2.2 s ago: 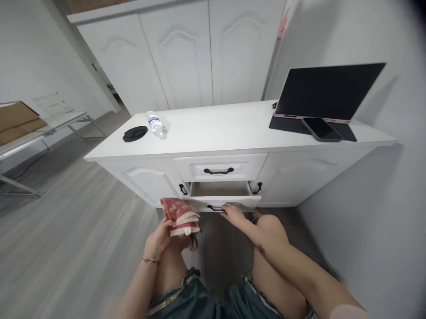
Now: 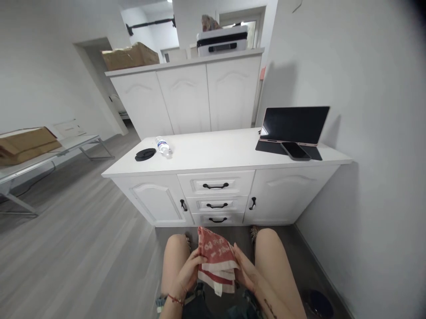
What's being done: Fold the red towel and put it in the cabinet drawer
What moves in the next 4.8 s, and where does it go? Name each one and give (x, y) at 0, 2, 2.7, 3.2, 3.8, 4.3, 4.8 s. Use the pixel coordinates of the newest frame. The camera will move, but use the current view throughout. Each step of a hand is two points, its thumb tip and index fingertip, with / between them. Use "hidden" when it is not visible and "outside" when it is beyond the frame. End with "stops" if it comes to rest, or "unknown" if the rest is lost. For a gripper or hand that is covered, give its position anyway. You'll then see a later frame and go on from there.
red and white towel: (216, 260) hidden (182, 174) (212, 202) (200, 190) (201, 183) (227, 183)
white drawer with black handle: (216, 184) (219, 208) (219, 213) (220, 215) (220, 213) (220, 215) (215, 217)
right hand: (226, 253)/(221, 247) (218, 234)/(215, 228) (220, 240)/(216, 235) (222, 242)/(216, 235) (223, 243)/(216, 236) (222, 244)/(215, 237) (222, 248)/(215, 239)

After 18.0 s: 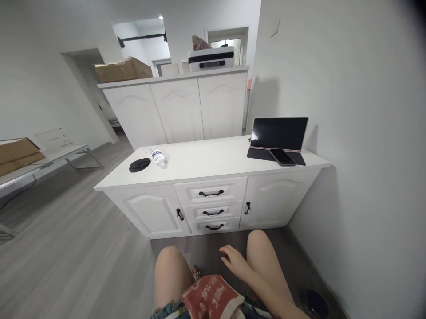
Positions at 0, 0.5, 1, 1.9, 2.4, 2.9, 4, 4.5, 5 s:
red and white towel: hidden hidden (201, 250) (190, 250) (198, 232) (203, 221) (201, 213) (213, 212) (226, 212)
white drawer with black handle: (213, 211) (210, 207) (211, 208) (216, 220) (219, 228) (220, 225) hidden (222, 210) (221, 215)
right hand: (225, 257)/(218, 252) (221, 224)/(213, 216) (217, 222)/(213, 215) (218, 244)/(218, 246) (220, 261)/(219, 259) (221, 260)/(219, 259) unknown

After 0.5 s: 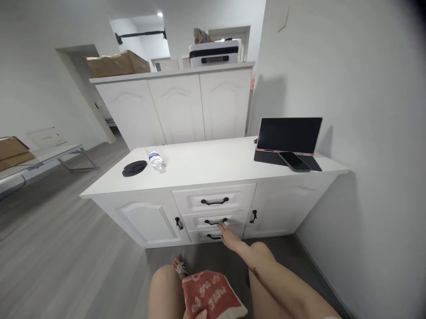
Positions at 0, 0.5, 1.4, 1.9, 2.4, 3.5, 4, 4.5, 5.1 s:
red and white towel: hidden (205, 276) (192, 275) (200, 247) (205, 232) (202, 221) (216, 221) (230, 221) (236, 243)
white drawer with black handle: (216, 221) (216, 220) (223, 238) (228, 249) (228, 244) hidden (229, 224) (228, 230) (227, 237)
right hand: (225, 236)/(217, 226) (221, 233)/(216, 224) (223, 260)/(223, 262) (226, 282)/(224, 279) (227, 281)/(225, 278) unknown

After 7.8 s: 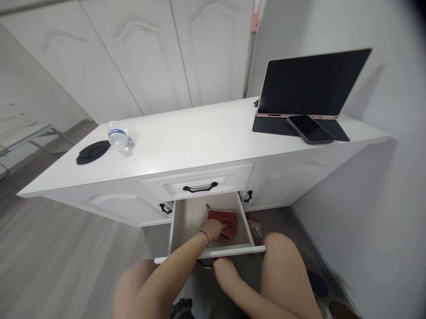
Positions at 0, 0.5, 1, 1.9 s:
red and white towel: (210, 212) (206, 220) (141, 233) hidden
right hand: (218, 266)/(214, 266) (214, 266)/(212, 263) (212, 252)/(209, 251) unknown

